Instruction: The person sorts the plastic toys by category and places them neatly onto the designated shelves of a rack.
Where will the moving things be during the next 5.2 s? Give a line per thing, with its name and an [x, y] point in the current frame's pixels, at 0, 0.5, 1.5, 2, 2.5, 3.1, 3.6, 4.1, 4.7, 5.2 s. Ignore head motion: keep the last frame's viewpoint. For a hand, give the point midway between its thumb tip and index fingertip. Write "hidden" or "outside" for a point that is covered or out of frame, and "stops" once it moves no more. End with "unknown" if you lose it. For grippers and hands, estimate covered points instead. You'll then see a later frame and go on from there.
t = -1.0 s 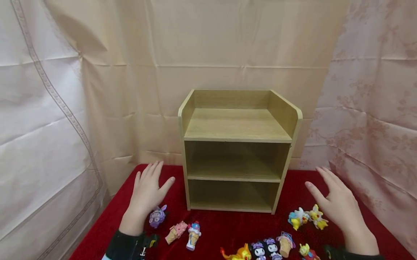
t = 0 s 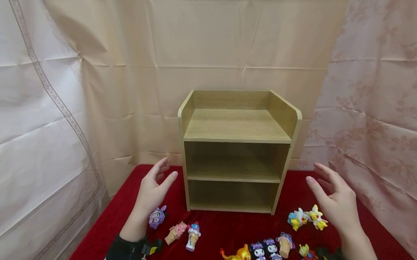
left hand: [173, 166] [180, 169] [187, 171] stops
right hand: [312, 171] [303, 175] [270, 195] [263, 204] [258, 212] [248, 229] [241, 245] [241, 254] [242, 258] [242, 259]

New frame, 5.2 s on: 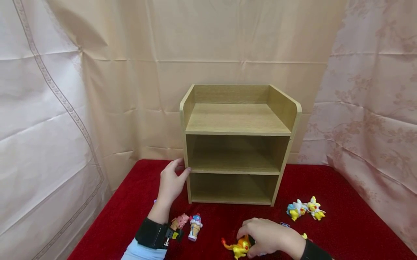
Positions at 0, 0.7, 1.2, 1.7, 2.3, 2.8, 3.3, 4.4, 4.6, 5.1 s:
orange dragon-costume Pikachu figure: [242, 247] [239, 235] [241, 220] [240, 205] [238, 196] [231, 193] [221, 192] [212, 189] [211, 189] [209, 188]
right hand: [242, 248] [239, 237] [241, 221] [240, 206] [237, 196] [231, 194] [222, 192] [211, 188] [210, 187] [207, 187]

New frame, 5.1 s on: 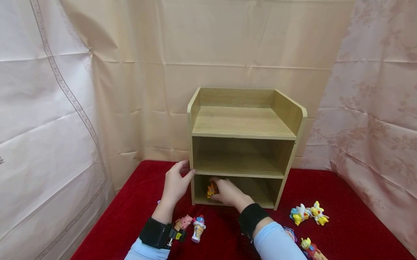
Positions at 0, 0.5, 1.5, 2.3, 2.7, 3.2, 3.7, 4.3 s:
right hand: [210, 189] [210, 192] [209, 190] [209, 190] [209, 189] [213, 187] [221, 191] [230, 189]

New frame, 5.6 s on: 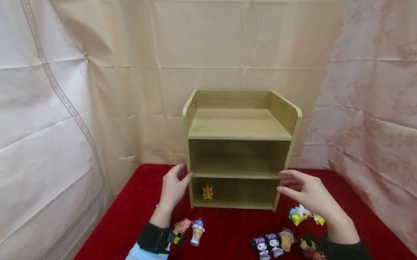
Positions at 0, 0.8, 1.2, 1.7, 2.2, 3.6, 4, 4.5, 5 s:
yellow and white Pikachu figure: [318, 219] [318, 219] [318, 219] [318, 219] [318, 219] [316, 212] [317, 212] [316, 211] [315, 206]
right hand: [278, 183] [305, 183] [311, 187] [315, 194] [317, 200] [310, 210] [310, 210] [310, 208] [310, 205]

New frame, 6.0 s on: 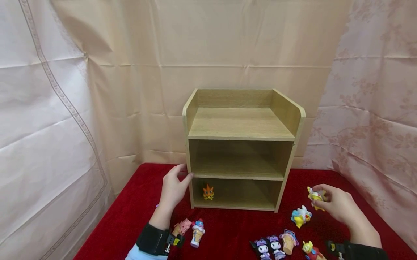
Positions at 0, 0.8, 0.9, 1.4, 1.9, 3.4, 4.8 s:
yellow and white Pikachu figure: [317, 197] [314, 193] [313, 193] [307, 195] [297, 195] [274, 199] [253, 205]
right hand: [313, 198] [310, 194] [310, 194] [304, 196] [296, 197] [273, 202] [252, 206]

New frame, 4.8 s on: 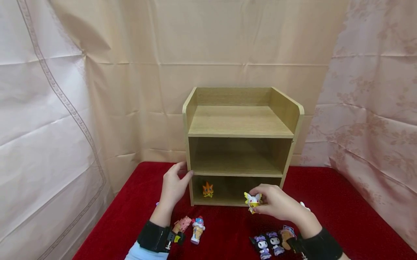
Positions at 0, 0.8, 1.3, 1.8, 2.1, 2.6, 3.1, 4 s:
yellow and white Pikachu figure: [253, 201] [239, 201] [232, 196] [229, 192] [228, 189] stops
right hand: [251, 203] [239, 202] [232, 197] [229, 192] [227, 190] stops

